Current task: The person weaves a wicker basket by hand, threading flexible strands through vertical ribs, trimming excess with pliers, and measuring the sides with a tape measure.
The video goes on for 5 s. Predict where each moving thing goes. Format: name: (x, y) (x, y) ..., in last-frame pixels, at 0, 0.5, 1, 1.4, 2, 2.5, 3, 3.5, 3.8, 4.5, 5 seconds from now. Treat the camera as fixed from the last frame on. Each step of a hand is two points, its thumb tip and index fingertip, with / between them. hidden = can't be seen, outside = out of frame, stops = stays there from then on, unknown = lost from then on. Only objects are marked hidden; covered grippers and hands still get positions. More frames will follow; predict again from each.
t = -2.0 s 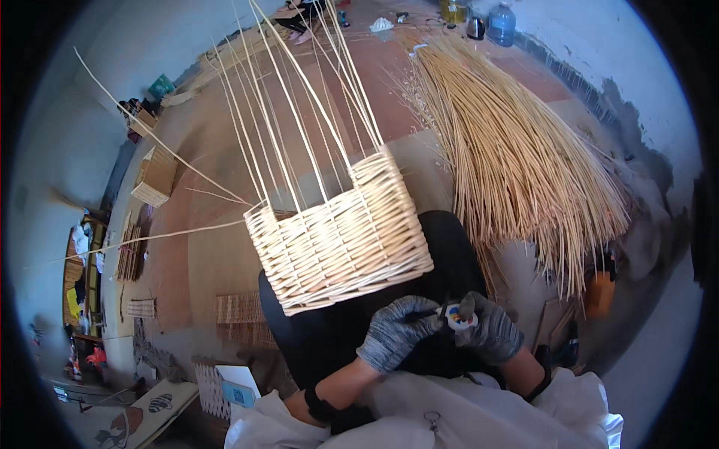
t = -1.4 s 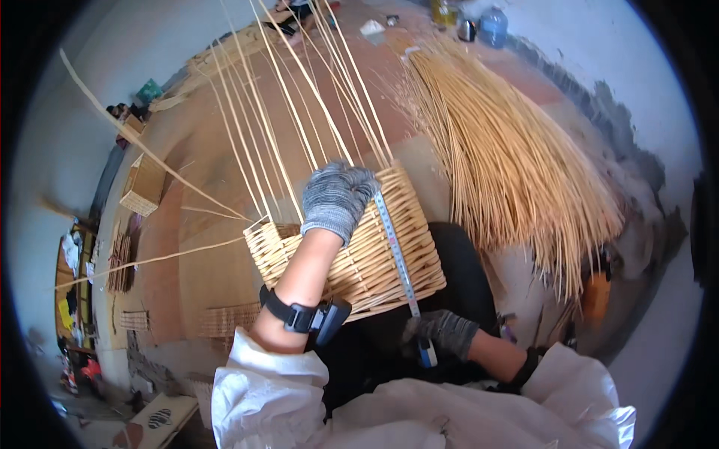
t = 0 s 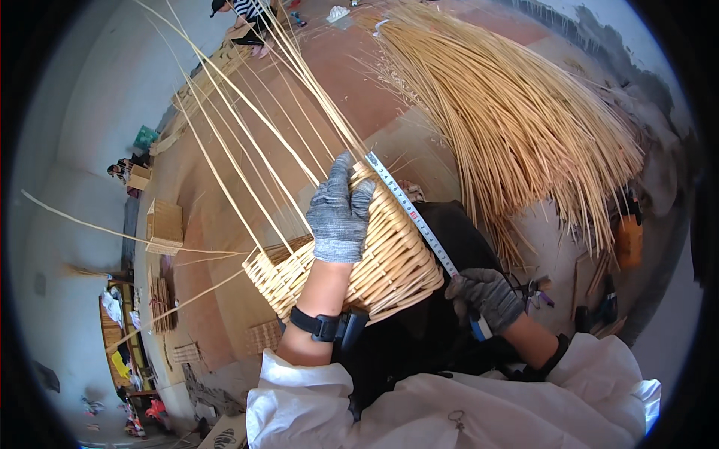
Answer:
partly woven wicker basket: (351, 249) (353, 251) (355, 255) (358, 248) (351, 252) (355, 250) (359, 279) (402, 255) (386, 264) (351, 275) (306, 297)
blue tape measure: (480, 327) (476, 335) (457, 348) (459, 343) (474, 340) (463, 339) (539, 260) hidden hidden hidden hidden
left hand: (369, 182)/(342, 157) (366, 181)/(348, 155) (358, 178)/(358, 161) (356, 176)/(350, 159) (345, 179)/(337, 163) (350, 170)/(346, 163) (404, 262)/(393, 247) (328, 265)/(300, 256) (340, 257)/(309, 245) (350, 253)/(323, 237) (339, 261)/(306, 247)
right hand: (455, 278)/(452, 295) (449, 292)/(446, 305) (435, 305)/(427, 297) (436, 302)/(430, 302) (438, 303)/(435, 309) (436, 298)/(427, 297) (547, 251)/(546, 249) (551, 207)/(551, 208) (308, 263)/(297, 241) (316, 217)/(308, 207) (293, 257)/(289, 240)

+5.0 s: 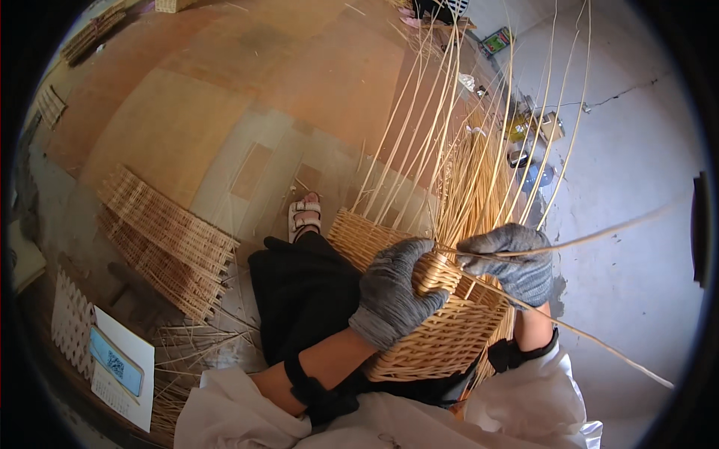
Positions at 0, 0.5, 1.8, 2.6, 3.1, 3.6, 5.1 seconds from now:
partly woven wicker basket: (425, 303) (427, 311) (429, 323) (439, 329) (431, 322) (412, 320) (431, 314)
left hand: (441, 290)/(422, 242) (428, 259)/(425, 244) (415, 264)/(410, 249) (418, 270)/(407, 262) (447, 224)/(419, 226) (429, 258)/(427, 238) (469, 261)/(464, 257)
right hand: (469, 266)/(471, 246) (466, 312)/(473, 287) (481, 272)/(476, 266) (455, 288)/(457, 275) (518, 278)/(507, 270) (482, 205)/(486, 171) (497, 306)/(499, 283)

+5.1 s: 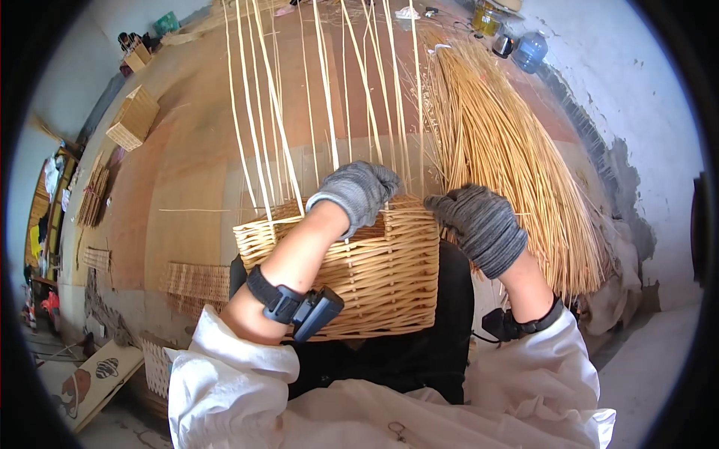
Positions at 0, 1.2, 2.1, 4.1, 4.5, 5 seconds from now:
partly woven wicker basket: (354, 269) (322, 271) (377, 261) (377, 269) stops
left hand: (385, 194)/(389, 190) (427, 227)/(411, 186) (247, 228)/(263, 205) (268, 230)/(262, 199) (263, 217)/(274, 206) (284, 217)/(289, 208)
right hand: (454, 227)/(438, 198) (485, 212)/(483, 194) (446, 220)/(445, 211) (345, 212)/(335, 185) (286, 246)/(283, 224) (337, 194)/(333, 185)

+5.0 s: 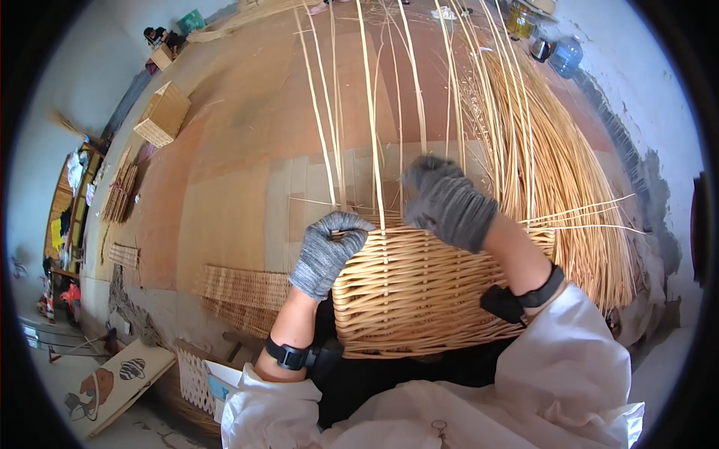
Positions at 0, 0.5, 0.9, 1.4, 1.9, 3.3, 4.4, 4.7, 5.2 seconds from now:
partly woven wicker basket: (438, 288) (434, 288) (400, 264) (399, 273) (423, 274) (425, 266) (426, 255) (437, 259) (432, 256)
mallet with black handle: hidden hidden (508, 349) (492, 359) (572, 302) (384, 194) (458, 308) (410, 321) (436, 310)
left hand: (359, 236)/(364, 226) (302, 224)/(331, 213) (270, 210)/(287, 202) (260, 208)/(263, 194) (335, 369)/(315, 348) (333, 338)/(345, 313) (358, 335)/(330, 305) (353, 326)/(339, 317) (351, 327)/(340, 321)
right hand: (417, 213)/(411, 202) (586, 269)/(581, 266) (538, 354)/(535, 354) (504, 353)/(507, 355) (594, 302)/(591, 303) (437, 128)/(424, 135) (498, 327)/(503, 327) (464, 346)/(464, 345) (471, 334)/(469, 331)

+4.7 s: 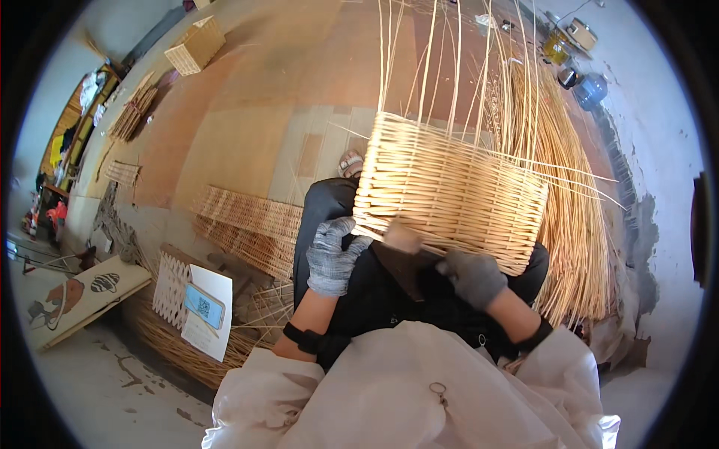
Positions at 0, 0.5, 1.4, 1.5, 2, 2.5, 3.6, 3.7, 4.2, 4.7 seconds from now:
partly woven wicker basket: (449, 193) (447, 187) (446, 193) (446, 193) (451, 198) (424, 199) (437, 210) (434, 209) (431, 208) (440, 194)
blue tape measure: (464, 315) (464, 315) (464, 315) (464, 315) (464, 315) (464, 315) (510, 324) (548, 292) (550, 216) (435, 251)
mallet with black handle: (416, 244) (445, 231) (550, 173) (570, 201) (523, 273) (494, 308) hidden hidden hidden hidden
left hand: (360, 239)/(351, 224) (358, 238)/(351, 228) (338, 210)/(330, 192) (345, 173)/(335, 160) (358, 192)/(344, 168) (321, 116)/(312, 103) (325, 155)/(321, 145) (333, 155)/(330, 146) (351, 150)/(345, 148) (416, 250)/(418, 237)
right hand: (463, 278)/(463, 276) (474, 260)/(472, 256) (539, 216)/(534, 218) (555, 226)/(549, 229) (514, 296)/(513, 294) (490, 321)/(487, 324) (505, 309)/(507, 304) (539, 283)/(542, 274) (546, 210)/(548, 201) (427, 261)/(423, 241)

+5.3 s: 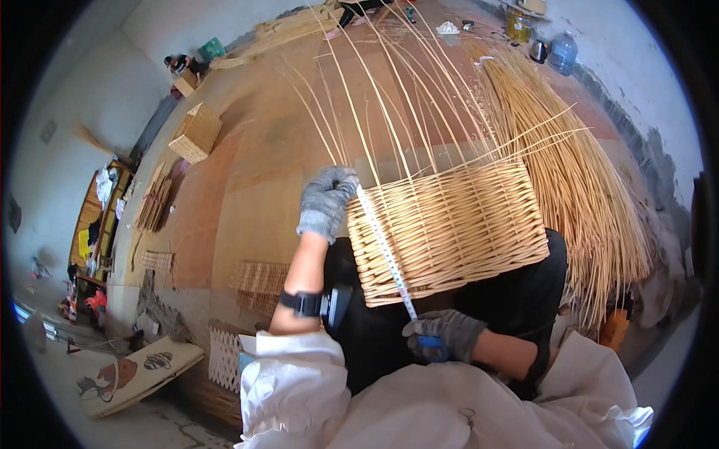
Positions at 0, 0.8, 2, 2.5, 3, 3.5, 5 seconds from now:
partly woven wicker basket: (449, 232) (455, 238) (451, 230) (450, 231) (455, 233) (454, 233) (476, 218)
blue tape measure: (430, 346) (405, 345) (465, 322) (464, 325) (429, 342) (424, 340) (573, 280)
left hand: (359, 183)/(359, 181) (373, 194)/(373, 191) (408, 179)/(402, 179) (406, 180)/(402, 177) (397, 187)/(393, 184) (406, 192)/(401, 191) (460, 182)/(450, 168)
right hand: (417, 322)/(412, 323) (391, 319)/(389, 319) (458, 293)/(450, 295) (457, 297)/(448, 300) (417, 315)/(414, 318) (415, 312)/(412, 310) (578, 255)/(573, 253)

